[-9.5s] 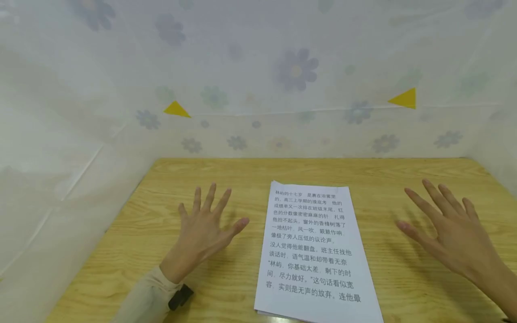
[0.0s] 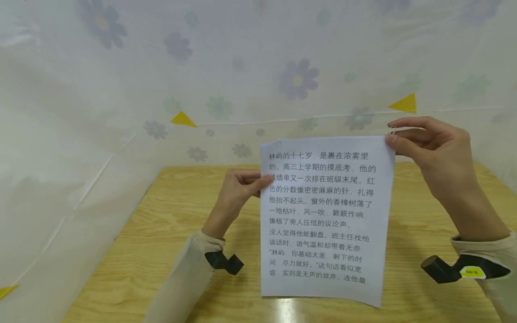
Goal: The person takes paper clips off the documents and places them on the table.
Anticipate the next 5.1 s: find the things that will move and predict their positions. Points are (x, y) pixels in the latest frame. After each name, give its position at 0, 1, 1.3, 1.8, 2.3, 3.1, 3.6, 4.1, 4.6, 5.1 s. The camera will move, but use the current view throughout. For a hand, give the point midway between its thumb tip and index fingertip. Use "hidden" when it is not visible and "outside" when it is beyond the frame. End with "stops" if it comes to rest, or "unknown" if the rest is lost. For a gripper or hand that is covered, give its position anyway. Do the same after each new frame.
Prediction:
small paper clip: (392, 133) (423, 142) (423, 155) (421, 165) (422, 172) (426, 180) (424, 186) (419, 195) (412, 209) (408, 219)
right hand: (391, 135) (421, 144) (421, 158) (419, 167) (420, 174) (423, 181) (421, 188) (417, 196) (413, 210) (409, 219)

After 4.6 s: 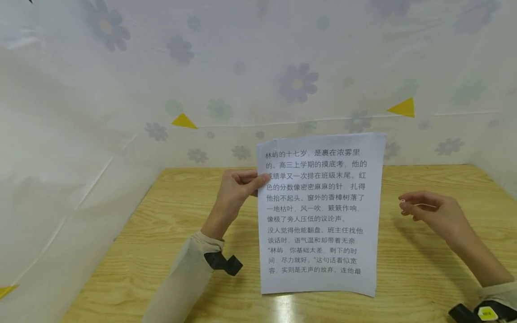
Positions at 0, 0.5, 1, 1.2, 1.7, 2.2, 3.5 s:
small paper clip: (403, 202) (399, 211) (395, 217) (394, 220) (388, 226) stops
right hand: (404, 203) (400, 211) (396, 218) (396, 219) (400, 220) (405, 203) (364, 117)

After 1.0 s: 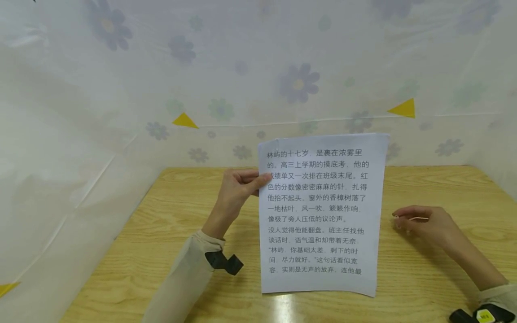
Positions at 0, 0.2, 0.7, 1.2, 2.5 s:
small paper clip: (396, 218) (395, 220) (388, 227) stops
right hand: (397, 218) (397, 219) (400, 220) (406, 204) (367, 118)

